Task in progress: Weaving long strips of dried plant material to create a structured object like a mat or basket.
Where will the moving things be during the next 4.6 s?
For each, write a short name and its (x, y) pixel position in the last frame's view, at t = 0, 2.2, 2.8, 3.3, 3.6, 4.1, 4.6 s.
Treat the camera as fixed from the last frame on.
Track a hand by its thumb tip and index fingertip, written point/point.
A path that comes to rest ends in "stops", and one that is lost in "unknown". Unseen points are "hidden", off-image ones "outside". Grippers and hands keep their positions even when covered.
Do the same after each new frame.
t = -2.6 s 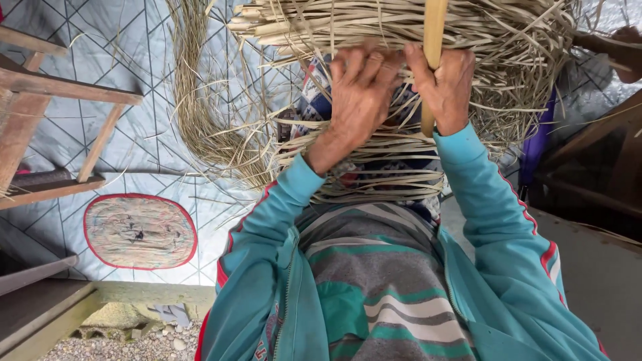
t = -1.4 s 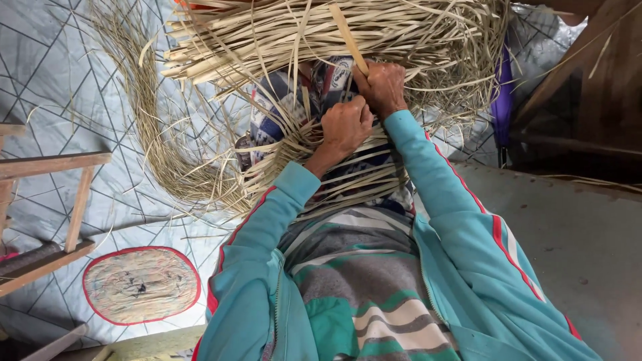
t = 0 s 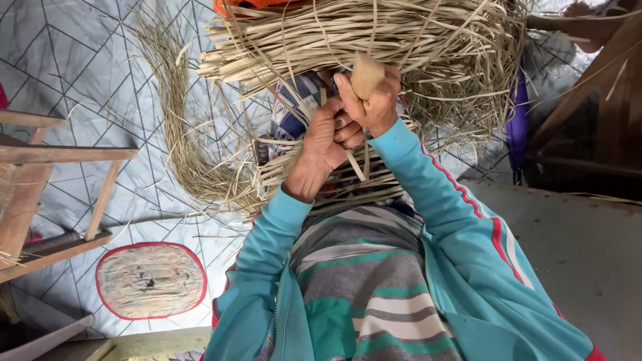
flat bamboo stick: (367, 78) (433, 43) (364, 90) (397, 18) (383, 49) (355, 111) (402, 65)
long dried leaf strips: (346, 135) (364, 83) (348, 137) (370, 90) (409, 110) (362, 118) (364, 94)
left hand: (344, 97)/(340, 111) (343, 111)/(350, 124) (341, 105)/(341, 118) (359, 107)/(359, 129) (370, 150)/(368, 165) (366, 107)/(353, 114) (378, 127)/(372, 114)
right hand: (339, 72)/(354, 90) (424, 18)/(421, 26) (333, 78)/(352, 103) outside/(394, 20) unknown

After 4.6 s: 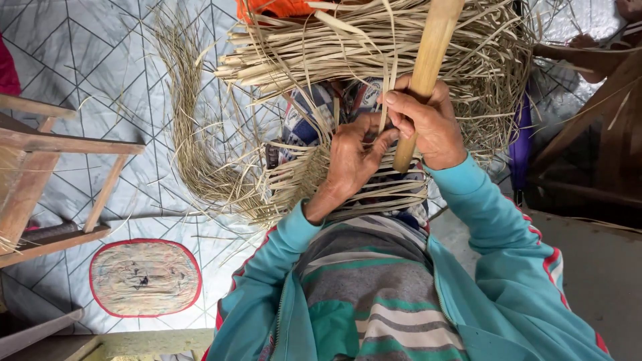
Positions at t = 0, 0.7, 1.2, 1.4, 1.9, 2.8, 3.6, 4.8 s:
flat bamboo stick: (424, 75) (318, 121) (245, 91) (253, 83) (320, 57) hidden (372, 99) (364, 25)
long dried leaf strips: (385, 100) (322, 139) (267, 143) (265, 139) (259, 149) (315, 53) (328, 142) (330, 103)
left hand: (396, 134)/(391, 121) (322, 150)/(324, 161) (264, 154)/(278, 173) (265, 177)/(271, 190) (188, 251)/(184, 235) (100, 168)/(94, 168) (321, 115)/(329, 124) (303, 136)/(299, 155)
right hand: (386, 94)/(391, 98) (303, 127)/(330, 140) (234, 107)/(263, 125) (237, 89)/(257, 105) (300, 38)/(313, 58) unknown

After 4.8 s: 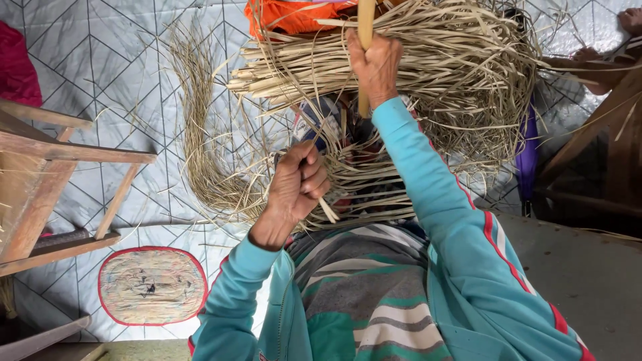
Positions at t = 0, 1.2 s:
flat bamboo stick: (365, 45) (430, 42)
long dried leaf strips: (333, 115) (245, 125)
left hand: (309, 145)/(304, 162) (30, 236)/(33, 253)
right hand: (349, 33)/(359, 59) (425, 13)/(429, 24)

